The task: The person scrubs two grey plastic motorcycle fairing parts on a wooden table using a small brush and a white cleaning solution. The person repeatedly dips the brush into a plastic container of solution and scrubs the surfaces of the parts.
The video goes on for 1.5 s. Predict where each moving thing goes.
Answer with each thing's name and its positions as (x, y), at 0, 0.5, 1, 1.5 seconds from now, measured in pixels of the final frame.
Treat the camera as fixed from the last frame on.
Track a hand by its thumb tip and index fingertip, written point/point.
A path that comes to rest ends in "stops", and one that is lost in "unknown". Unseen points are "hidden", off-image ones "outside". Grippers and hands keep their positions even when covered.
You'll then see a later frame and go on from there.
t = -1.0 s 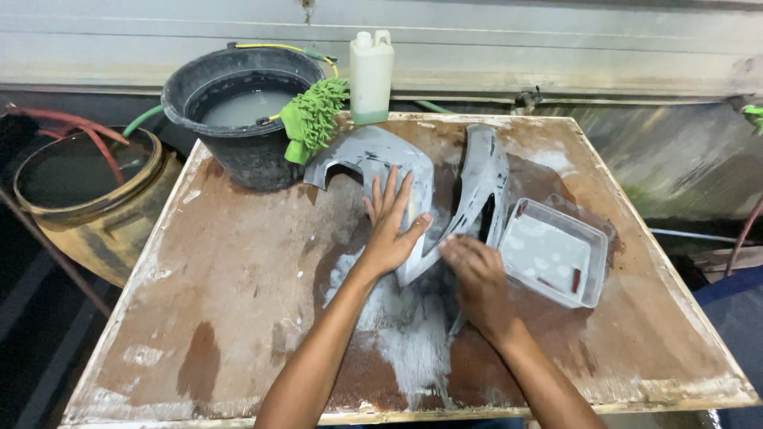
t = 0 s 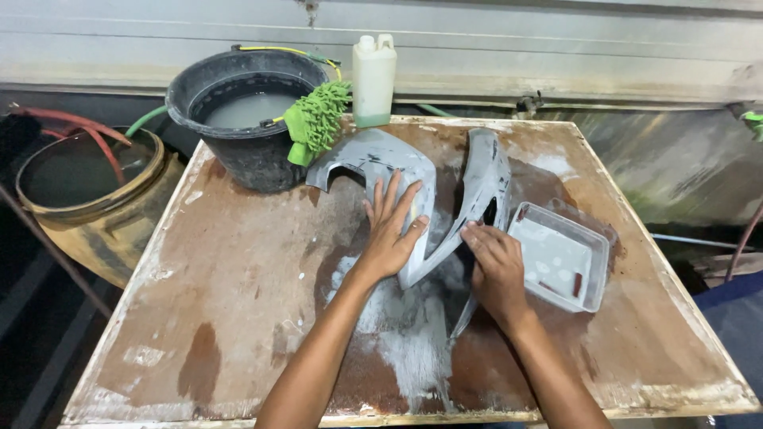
small scrubbing pad: (469, 226) (449, 249) (466, 231) (453, 249)
right hand: (474, 250)/(460, 229) (457, 275)/(440, 255) (475, 254)/(460, 231) (456, 274)/(441, 253)

